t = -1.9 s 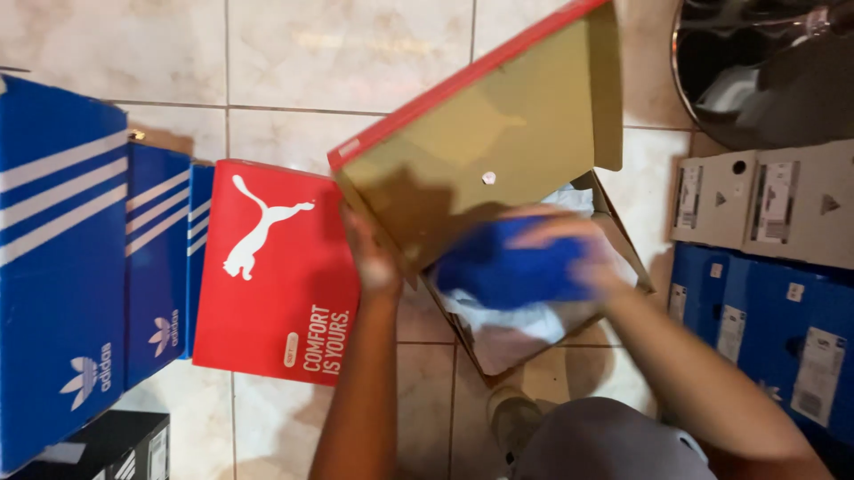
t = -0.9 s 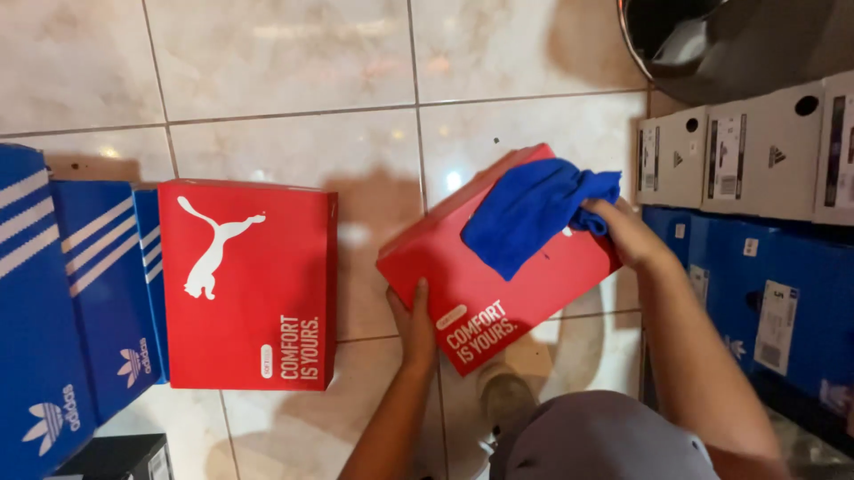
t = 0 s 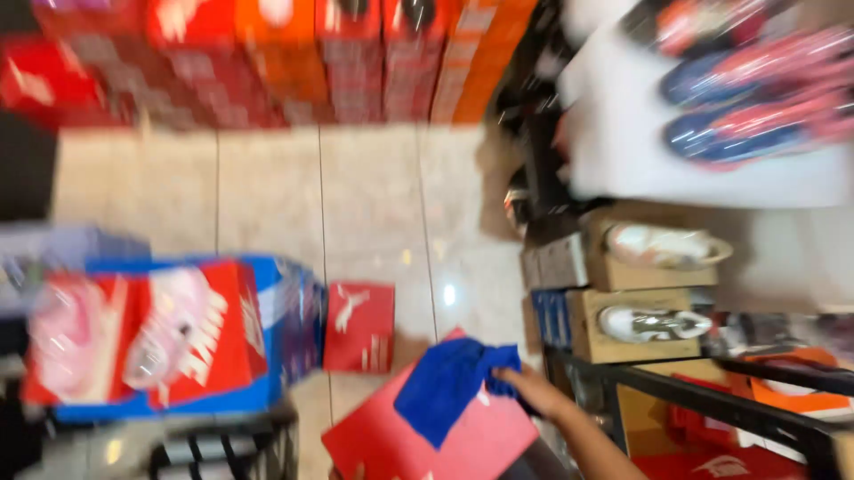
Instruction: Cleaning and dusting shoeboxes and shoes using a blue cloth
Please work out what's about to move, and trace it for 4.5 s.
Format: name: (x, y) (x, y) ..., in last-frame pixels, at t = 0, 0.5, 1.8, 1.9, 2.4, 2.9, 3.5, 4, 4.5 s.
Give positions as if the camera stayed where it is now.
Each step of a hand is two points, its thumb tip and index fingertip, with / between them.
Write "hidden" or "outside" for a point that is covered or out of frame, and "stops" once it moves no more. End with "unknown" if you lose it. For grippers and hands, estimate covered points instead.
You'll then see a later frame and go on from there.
red Puma shoebox: (430, 427) (475, 361) outside outside outside outside (14, 32) outside outside
blue cloth: (451, 383) (503, 290) outside outside outside outside (52, 87) (56, 48) (62, 53)
left hand: (427, 374)/(432, 366) (388, 388)/(372, 368) (28, 34)/(3, 73) outside outside outside (25, 81)/(39, 85) outside/(21, 66) outside/(17, 60)
right hand: (496, 366)/(490, 368) (571, 279)/(557, 289) outside outside outside outside (20, 83)/(58, 103) (40, 22)/(90, 41) (45, 35)/(80, 48)

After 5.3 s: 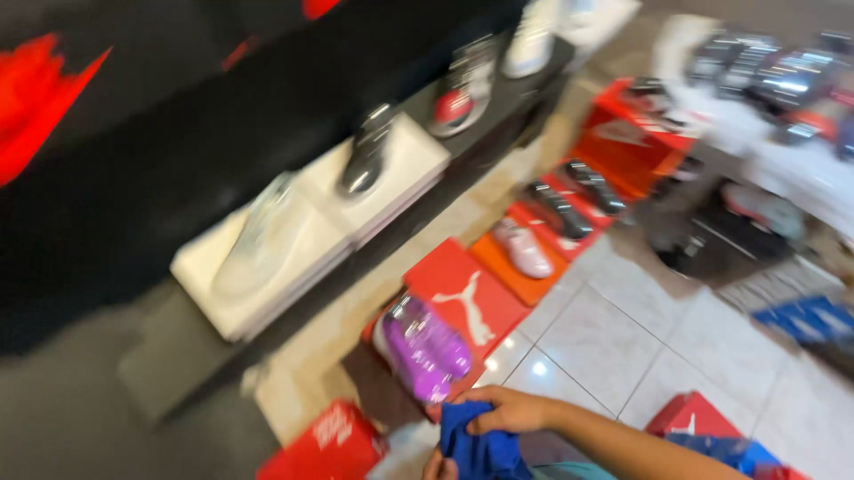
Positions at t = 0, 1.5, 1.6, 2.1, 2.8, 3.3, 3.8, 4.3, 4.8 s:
blue cloth: (480, 447) outside outside outside outside outside outside outside outside
right hand: (478, 434)/(454, 421) outside outside outside outside outside outside outside outside

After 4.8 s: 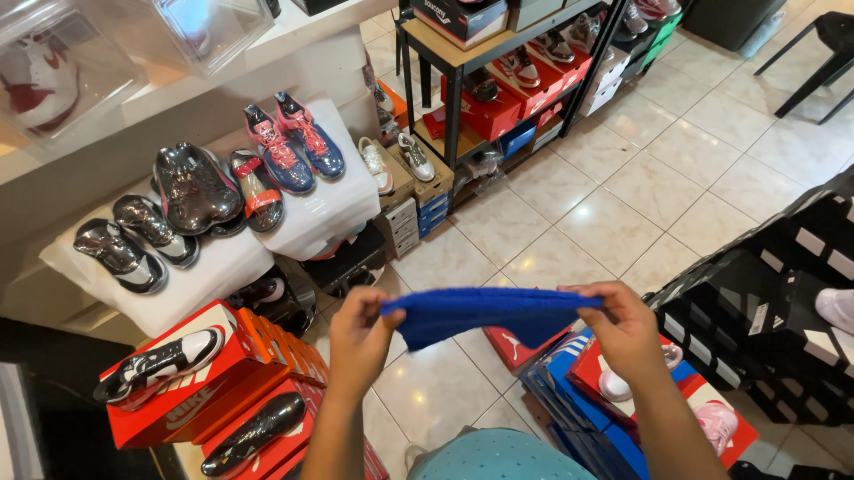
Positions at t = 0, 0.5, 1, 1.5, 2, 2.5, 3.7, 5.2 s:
red Puma shoebox: (520, 345) (520, 345) (520, 345) (520, 345) (520, 345) (520, 345) (541, 324) (533, 307)
blue cloth: (487, 313) (550, 308) (539, 296) (458, 244) (474, 263) (500, 291) (569, 300) (514, 315)
left hand: (406, 311)/(393, 310) (540, 253)/(536, 242) (523, 245)/(510, 243) (449, 259)/(450, 255) (467, 255)/(491, 232) (501, 258)/(506, 257) (557, 290)/(560, 289) (551, 281)/(554, 279)
right hand: (579, 311)/(580, 297) (540, 246)/(566, 214) (581, 263)/(555, 241) (467, 243)/(494, 221) (485, 268)/(510, 256) (492, 310)/(499, 312) (549, 298)/(564, 288) (505, 319)/(508, 308)

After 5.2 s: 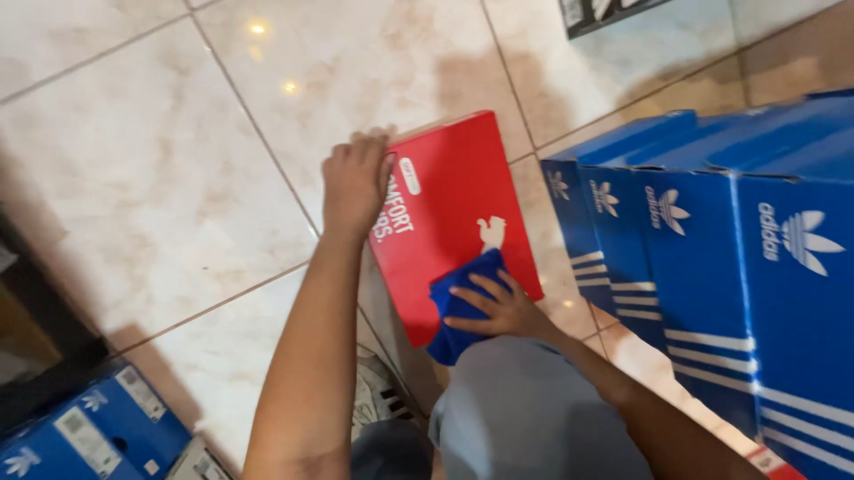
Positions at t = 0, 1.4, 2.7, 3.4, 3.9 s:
red Puma shoebox: (447, 227) (450, 246) (439, 256) (441, 263) (425, 264)
blue cloth: (467, 304) (453, 291) (484, 155) (492, 172) (344, 185)
left hand: (396, 156)/(388, 138) (357, 218)/(333, 190) (380, 210)/(330, 202) (388, 214)/(337, 206) (380, 221)/(330, 211)
right hand: (471, 329)/(449, 320) (449, 322)/(426, 296) (478, 162)/(480, 148) (493, 175)/(492, 156) (340, 187)/(366, 178)

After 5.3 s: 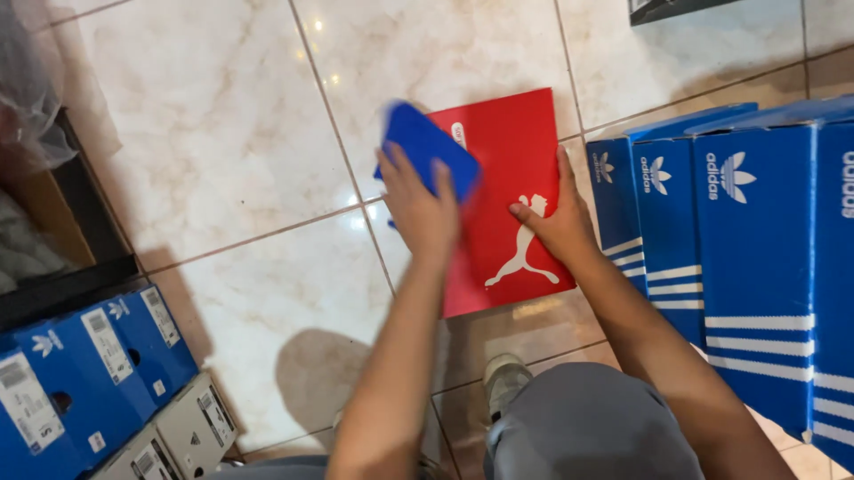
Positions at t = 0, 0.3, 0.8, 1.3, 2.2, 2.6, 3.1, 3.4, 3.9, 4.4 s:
red Puma shoebox: (491, 203) (482, 203) (484, 203) (489, 186) (463, 181) (460, 176) (451, 168) (448, 170) (437, 173) (437, 172)
blue cloth: (427, 157) (408, 197) (394, 145) (398, 250) (430, 305) (346, 203) (382, 262) (336, 228) (389, 246) (453, 175)
left hand: (442, 166)/(397, 147) (409, 198)/(395, 189) (393, 145)/(390, 141) (398, 236)/(385, 213) (416, 285)/(391, 267) (349, 191)/(331, 169) (343, 242)/(360, 222) (316, 213)/(334, 210) (386, 222)/(378, 209) (456, 206)/(422, 167)
right hand: (510, 202)/(559, 145) (507, 201)/(557, 149) (505, 202)/(557, 152) (516, 193)/(571, 159) (453, 191)/(467, 141) (455, 175)/(479, 130) (456, 192)/(471, 146) (472, 189)/(466, 155) (455, 210)/(459, 169) (487, 207)/(492, 160)

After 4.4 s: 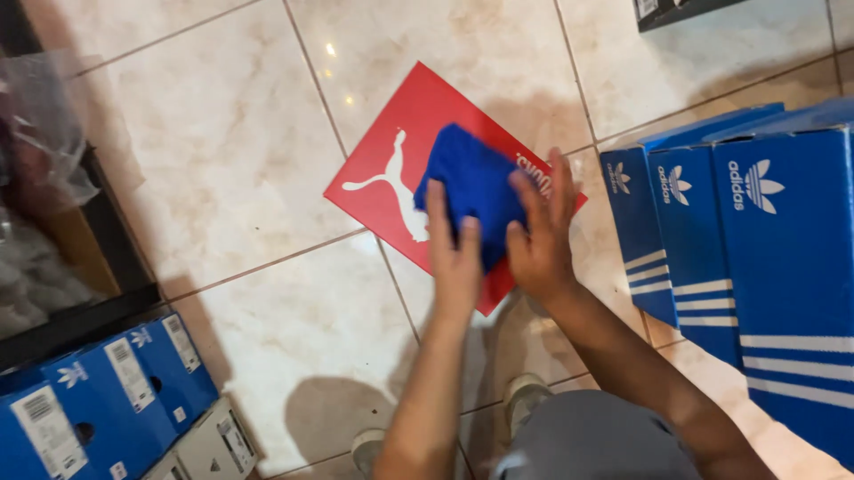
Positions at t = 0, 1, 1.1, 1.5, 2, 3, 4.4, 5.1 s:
red Puma shoebox: (454, 187) (450, 242) (403, 252) (373, 266) (383, 263) (382, 259) (455, 212) (478, 191)
blue cloth: (470, 189) (483, 275) (382, 318) (306, 202) (276, 264) (321, 324) (579, 265) (545, 309)
left hand: (474, 221)/(439, 183) (294, 242)/(328, 202) (228, 275)/(268, 252) (196, 290)/(188, 253) (221, 301)/(212, 264) (213, 263)/(209, 225) (319, 222)/(317, 170) (449, 192)/(401, 184)
right hand: (506, 221)/(510, 173) (501, 318)/(466, 229) (417, 367)/(382, 289) (315, 248)/(286, 203) (309, 302)/(256, 276) (345, 350)/(307, 311) (582, 282)/(590, 256) (553, 269)/(565, 239)

